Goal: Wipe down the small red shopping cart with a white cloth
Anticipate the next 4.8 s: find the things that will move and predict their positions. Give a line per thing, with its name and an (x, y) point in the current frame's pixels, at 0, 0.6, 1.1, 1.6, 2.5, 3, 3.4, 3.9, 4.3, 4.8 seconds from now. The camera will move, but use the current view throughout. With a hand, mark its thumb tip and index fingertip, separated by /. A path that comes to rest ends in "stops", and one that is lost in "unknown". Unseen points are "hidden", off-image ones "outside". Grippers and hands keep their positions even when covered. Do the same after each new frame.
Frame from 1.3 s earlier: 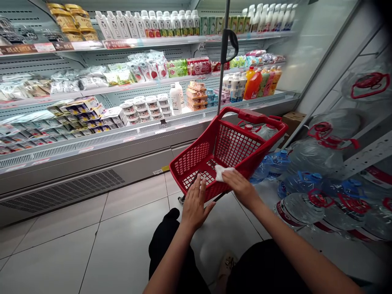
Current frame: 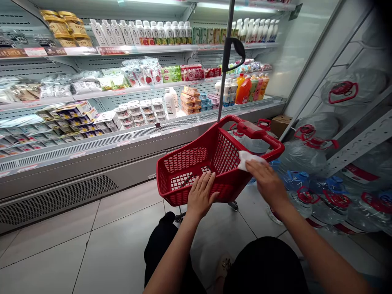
white cloth: (248, 159) (261, 153) (240, 163) (230, 167) (235, 158) (235, 157) (213, 173) (232, 153) (218, 181) (236, 162)
left hand: (217, 192)/(214, 174) (235, 189)/(232, 170) (236, 192)/(231, 171) (229, 193)/(224, 173) (213, 198)/(206, 177) (197, 198)/(193, 180) (208, 204)/(196, 184) (202, 207)/(195, 185) (221, 211)/(210, 188) (204, 196)/(201, 178)
right hand: (259, 175)/(245, 162) (273, 170)/(258, 156) (252, 179)/(237, 168) (239, 181)/(226, 170) (241, 174)/(229, 162) (244, 171)/(231, 160) (223, 188)/(209, 177) (241, 166)/(230, 156) (230, 197)/(217, 186) (246, 174)/(233, 163)

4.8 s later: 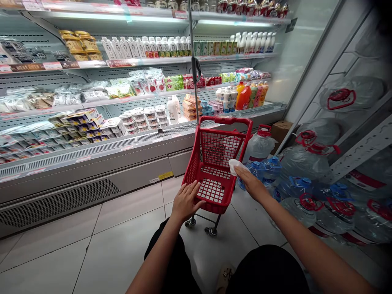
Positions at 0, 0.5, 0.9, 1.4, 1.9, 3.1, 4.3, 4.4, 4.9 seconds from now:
small red shopping cart: (216, 166) (215, 166) (222, 168) (219, 167) (215, 165) (214, 169) (221, 170) (222, 170) (224, 169)
white cloth: (236, 167) (229, 199) (231, 200) (242, 190) (233, 196) (261, 191) (266, 202) (270, 200) (233, 179)
left hand: (204, 201)/(201, 182) (210, 202)/(205, 185) (214, 209)/(212, 189) (215, 203)/(213, 191) (240, 227)/(234, 199) (224, 202)/(230, 188) (225, 194)/(226, 178) (225, 194)/(228, 178) (220, 189)/(223, 175)
right hand: (246, 179)/(233, 168) (239, 220)/(224, 206) (238, 219)/(223, 207) (256, 207)/(243, 192) (235, 218)/(231, 203) (263, 204)/(256, 190) (262, 218)/(261, 201) (268, 214)/(266, 197) (230, 195)/(226, 180)

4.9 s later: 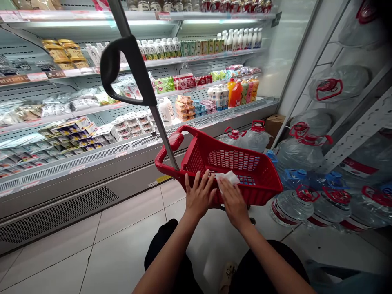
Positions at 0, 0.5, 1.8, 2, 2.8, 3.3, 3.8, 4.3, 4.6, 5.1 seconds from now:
small red shopping cart: (218, 168) (219, 168) (218, 168) (219, 170) (218, 167) (214, 167) (211, 166) (209, 167) (208, 168) (208, 165)
white cloth: (228, 178) (233, 179) (248, 184) (263, 185) (248, 182) (259, 189) (243, 186) (233, 196) (238, 203) (228, 201)
left hand: (216, 190)/(217, 175) (207, 185)/(205, 168) (194, 187)/(202, 172) (198, 190)/(206, 173) (214, 192)/(219, 174) (207, 191)/(214, 173) (213, 196)/(222, 177) (219, 202)/(222, 180) (209, 193)/(205, 177) (220, 213)/(219, 195)
right hand: (226, 195)/(220, 180) (228, 193)/(224, 179) (251, 196)/(243, 181) (260, 197)/(255, 181) (246, 196)/(241, 181) (263, 198)/(256, 183) (249, 197)/(240, 183) (239, 210)/(229, 195) (251, 221)/(235, 210) (235, 216)/(222, 204)

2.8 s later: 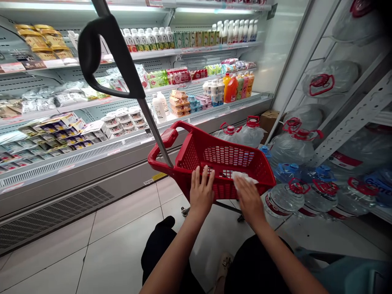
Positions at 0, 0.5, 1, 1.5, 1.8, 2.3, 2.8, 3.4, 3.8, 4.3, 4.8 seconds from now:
small red shopping cart: (213, 163) (209, 163) (206, 163) (204, 163) (203, 165) (202, 161) (202, 162) (204, 166) (202, 163) stops
white cloth: (243, 178) (253, 184) (237, 181) (228, 191) (233, 198) (223, 197) (227, 193) (226, 195) (203, 208) (202, 188) (218, 168)
left hand: (209, 188)/(214, 171) (202, 188)/(209, 169) (208, 192)/(217, 174) (214, 198)/(217, 176) (204, 190)/(200, 173) (216, 209)/(214, 191) (208, 202)/(197, 185) (201, 208)/(199, 191) (205, 208)/(198, 189) (207, 207)/(194, 188) (192, 205)/(180, 188)
right hand: (241, 192)/(236, 177) (257, 192)/(250, 179) (244, 192)/(234, 179) (234, 205)/(224, 191) (245, 215)/(230, 206) (230, 211)/(217, 201) (232, 208)/(219, 197) (240, 207)/(225, 200) (212, 222)/(198, 219) (209, 200)/(196, 193) (225, 180)/(212, 171)

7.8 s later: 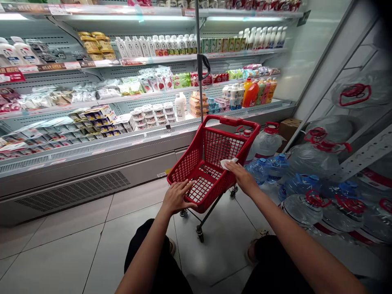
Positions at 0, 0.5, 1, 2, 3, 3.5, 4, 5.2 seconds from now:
small red shopping cart: (212, 164) (214, 169) (215, 172) (212, 169) (213, 169) (212, 170) (213, 171) (222, 173)
white cloth: (228, 163) (224, 205) (238, 208) (225, 212) (239, 212) (262, 197) (236, 189) (208, 178)
left hand: (198, 206)/(194, 181) (216, 213)/(208, 189) (204, 212)/(205, 194) (217, 222)/(222, 205) (227, 216)/(223, 197) (214, 192)/(214, 178) (220, 200)/(221, 184) (198, 188)/(202, 169)
right hand: (237, 173)/(225, 163) (235, 225)/(219, 210) (245, 227)/(232, 212) (230, 223)/(218, 211) (240, 235)/(233, 216) (266, 215)/(262, 198) (237, 206)/(230, 190) (208, 194)/(202, 179)

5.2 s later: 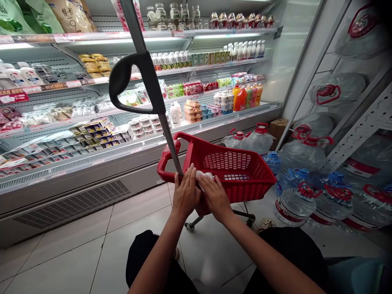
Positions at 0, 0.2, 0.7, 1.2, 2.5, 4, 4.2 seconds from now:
small red shopping cart: (216, 170) (218, 170) (217, 170) (213, 172) (201, 171) (204, 175) (204, 174)
white cloth: (204, 176) (204, 175) (218, 178) (249, 182) (238, 191) (229, 204) (217, 209)
left hand: (195, 185)/(197, 167) (193, 184)/(198, 167) (200, 187)/(204, 172) (197, 189)/(203, 174) (210, 197)/(213, 179) (197, 199)/(197, 183) (195, 200)/(192, 185)
right hand: (205, 191)/(198, 177) (201, 190)/(193, 177) (224, 190)/(215, 176) (258, 194)/(246, 180) (251, 205)/(237, 191) (244, 213)/(229, 204) (231, 223)/(215, 215)

